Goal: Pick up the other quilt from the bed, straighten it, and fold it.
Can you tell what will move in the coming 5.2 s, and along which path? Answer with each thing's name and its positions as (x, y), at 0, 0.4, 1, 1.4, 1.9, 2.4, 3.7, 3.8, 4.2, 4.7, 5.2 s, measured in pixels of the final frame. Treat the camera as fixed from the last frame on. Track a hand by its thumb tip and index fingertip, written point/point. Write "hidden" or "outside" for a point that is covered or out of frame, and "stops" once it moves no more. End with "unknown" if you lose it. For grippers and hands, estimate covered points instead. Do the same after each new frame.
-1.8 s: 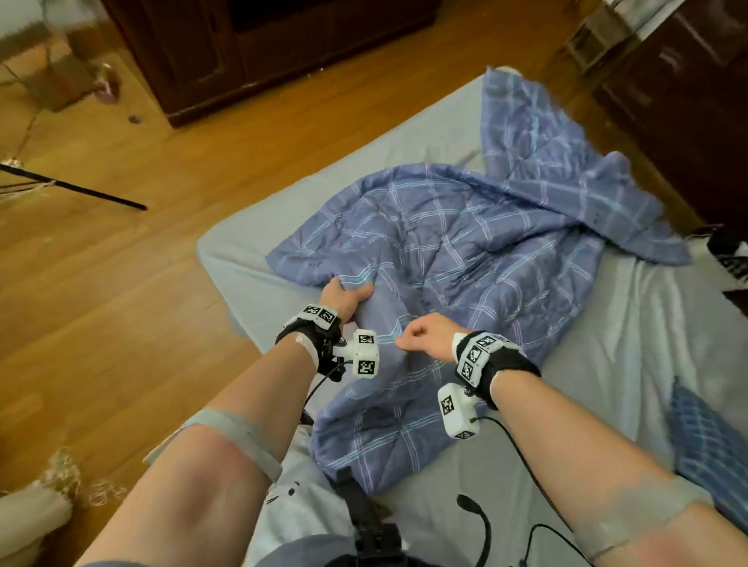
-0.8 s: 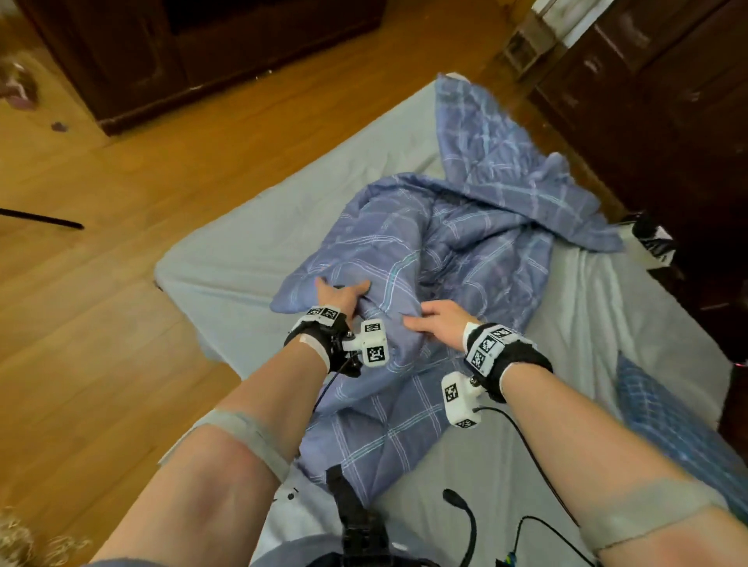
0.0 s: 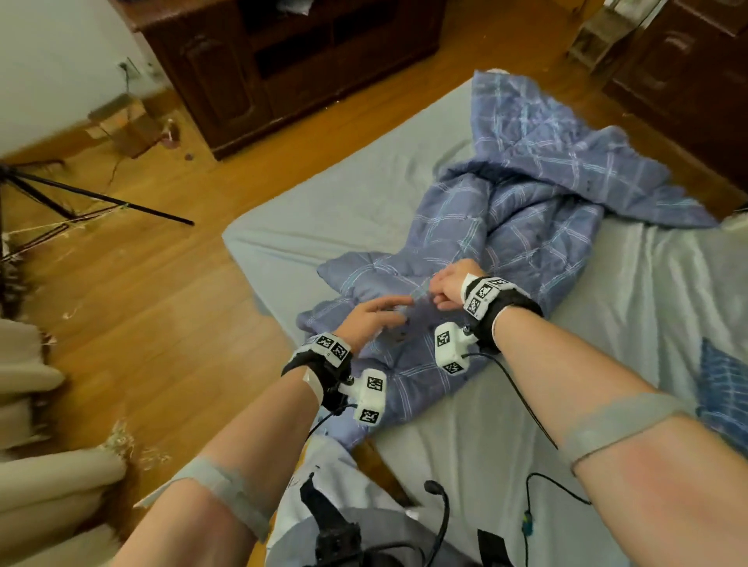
blue-purple plaid quilt: (497, 228) (493, 229) (437, 227) (437, 224) (495, 236) (654, 322) (700, 376) (719, 390) (736, 413) (631, 340) (599, 344)
left hand: (401, 329)/(410, 308) (395, 336)/(395, 328) (339, 313)/(330, 304) (339, 327)/(329, 301) (457, 319)/(457, 283) (719, 526)/(722, 480) (649, 525)/(640, 502) (665, 524)/(656, 503) outside/(732, 566) (563, 512)/(581, 421) (489, 418)/(504, 410)
right hand: (435, 294)/(433, 292) (411, 288)/(438, 309) (366, 306)/(350, 285) (363, 290)/(357, 289) (506, 306)/(519, 306) outside outside outside outside outside/(698, 515) outside

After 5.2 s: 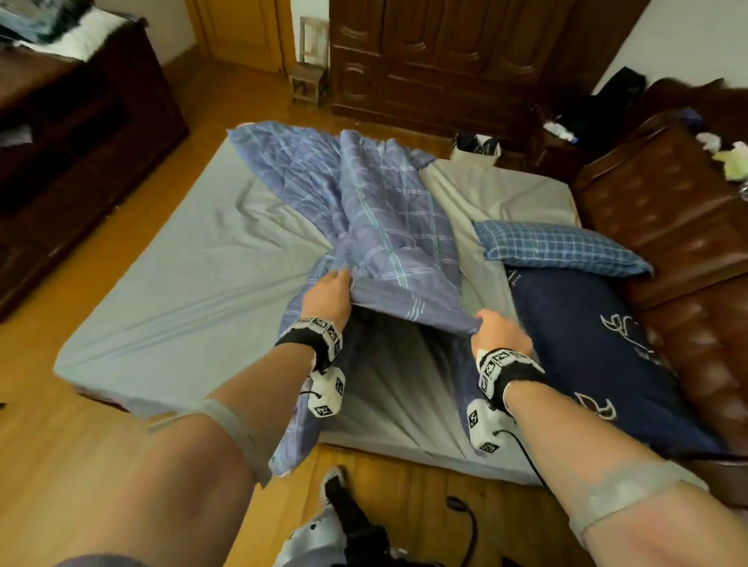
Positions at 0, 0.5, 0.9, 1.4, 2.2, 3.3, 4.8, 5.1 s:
blue-purple plaid quilt: (380, 228) (364, 234) (346, 239) (341, 271) (324, 280) (31, 190) (463, 331) (463, 331)
left hand: (337, 293)/(344, 285) (343, 347)/(332, 310) (316, 336)/(310, 328) (253, 360)/(252, 352) (268, 348)/(284, 335) outside outside/(9, 62) (31, 49)/(55, 37)
right hand: (482, 334)/(475, 324) (392, 316)/(376, 300) (388, 341)/(391, 317) (272, 391)/(286, 382) (280, 367)/(286, 367) outside outside/(25, 83) (52, 77)/(87, 65)

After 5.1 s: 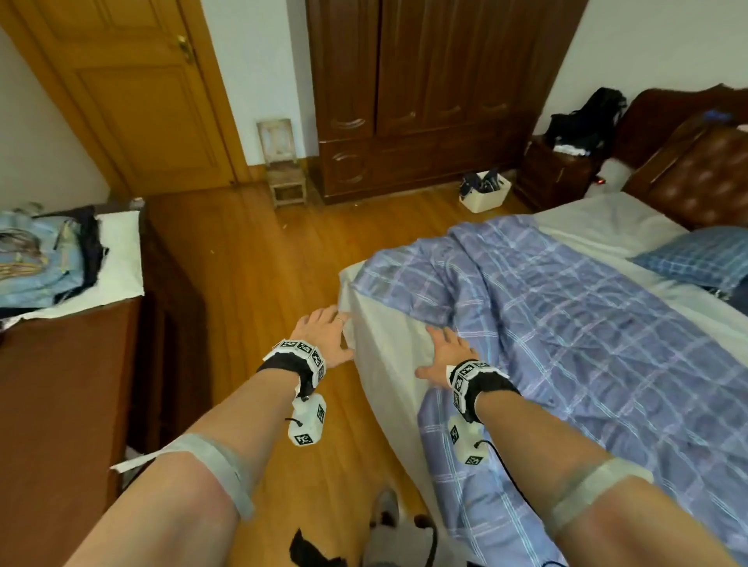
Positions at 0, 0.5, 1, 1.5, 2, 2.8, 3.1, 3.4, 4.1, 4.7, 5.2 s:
blue-purple plaid quilt: (573, 351) (573, 351) (573, 351) (573, 351) (573, 351) (468, 216) (424, 191) (427, 164) (503, 354) (503, 354) (540, 232)
left hand: (356, 350)/(349, 310) (336, 197)/(335, 179) (430, 154)/(447, 139) (425, 173)/(450, 174) (404, 250)/(416, 265) (359, 206)/(371, 232) (336, 173)/(344, 191) (361, 149)/(370, 162) (490, 123)/(503, 128) (532, 191)/(541, 198) (529, 211)/(528, 213)
right hand: (416, 372)/(430, 326) (359, 223)/(371, 213) (435, 178)/(461, 178) (405, 206)/(416, 223) (383, 265)/(380, 282) (347, 224)/(343, 229) (298, 192)/(293, 196) (330, 173)/(320, 183) (473, 136)/(477, 148) (515, 199)/(522, 213) (516, 213)/(521, 227)

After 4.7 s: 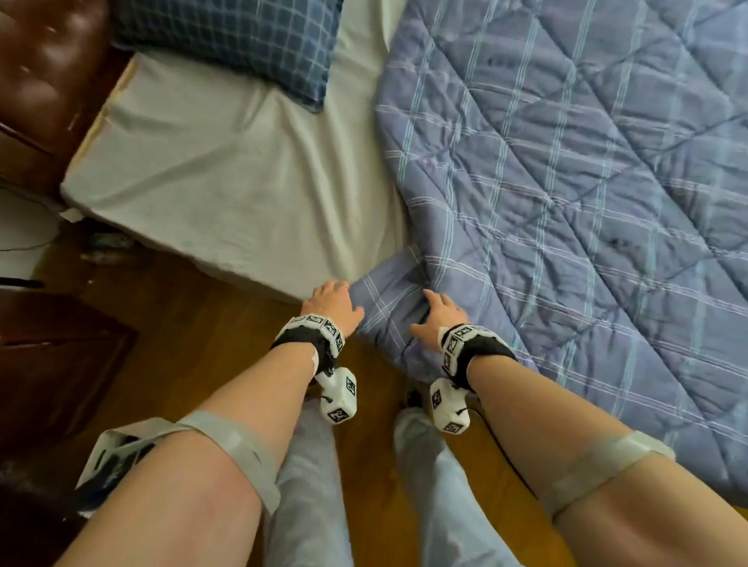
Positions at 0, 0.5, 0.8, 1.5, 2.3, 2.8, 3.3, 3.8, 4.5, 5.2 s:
blue-purple plaid quilt: (596, 199) (548, 210) (533, 146) (578, 255) outside outside outside outside outside outside
left hand: (359, 305)/(344, 280) (361, 294)/(348, 300) (267, 299)/(260, 305) (287, 338)/(270, 369) (685, 463)/(629, 398) outside outside outside outside outside
right hand: (409, 328)/(426, 290) (390, 314)/(414, 286) (310, 298)/(336, 267) (227, 445)/(359, 370) outside outside outside outside outside outside

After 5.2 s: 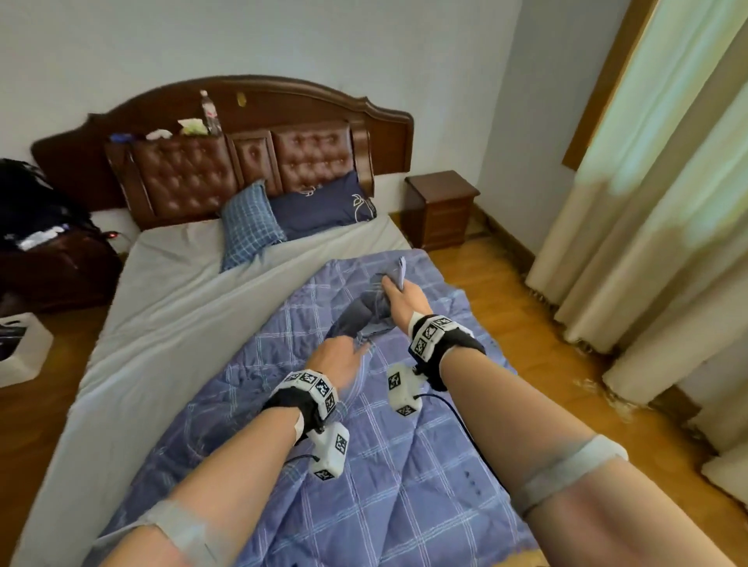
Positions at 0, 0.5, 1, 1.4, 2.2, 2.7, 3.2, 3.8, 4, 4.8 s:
blue-purple plaid quilt: (351, 386) (492, 338) (508, 301) (491, 276) (456, 264) (438, 253) (430, 240) (418, 264) (418, 264) (369, 313)
left hand: (368, 341)/(348, 364) (484, 288)/(482, 315) (503, 255)/(508, 275) (497, 233)/(487, 235) (444, 210)/(429, 202) (413, 184)/(399, 181) (418, 184)/(402, 181) (406, 198)/(398, 209) (393, 207)/(384, 216) (320, 259)/(316, 283)
right hand: (384, 278)/(382, 296) (482, 231)/(477, 243) (500, 216)/(492, 231) (488, 192)/(481, 211) (432, 167)/(425, 182) (391, 149)/(379, 157) (396, 157)/(393, 168) (396, 193)/(380, 193) (384, 199)/(368, 200) (349, 265)/(344, 273)

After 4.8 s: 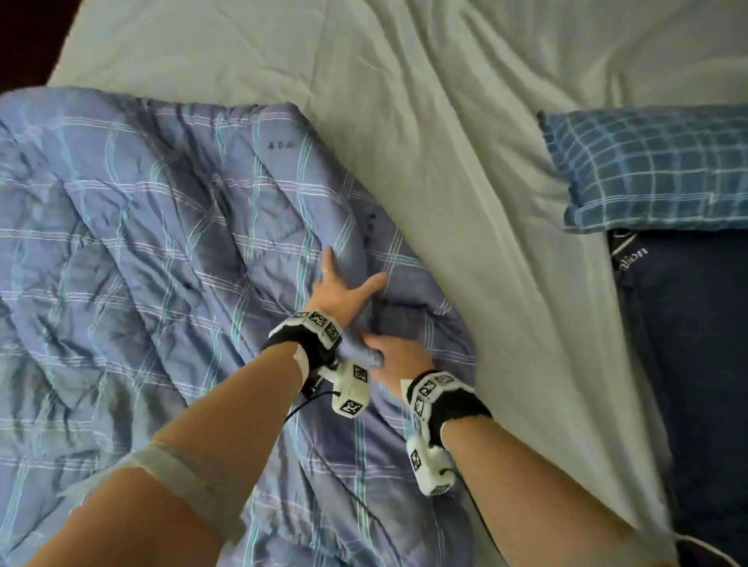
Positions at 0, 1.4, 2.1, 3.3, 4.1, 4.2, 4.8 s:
blue-purple plaid quilt: (175, 327) (114, 291) (213, 260) (246, 378) (184, 351) (171, 356) (174, 365)
left hand: (385, 276)/(328, 250) (293, 301)/(278, 315) (396, 280)/(384, 256) outside/(380, 498) outside outside outside
right hand: (363, 361)/(358, 343) (328, 231)/(362, 220) (438, 263)/(478, 258) (415, 529)/(451, 498) outside outside outside

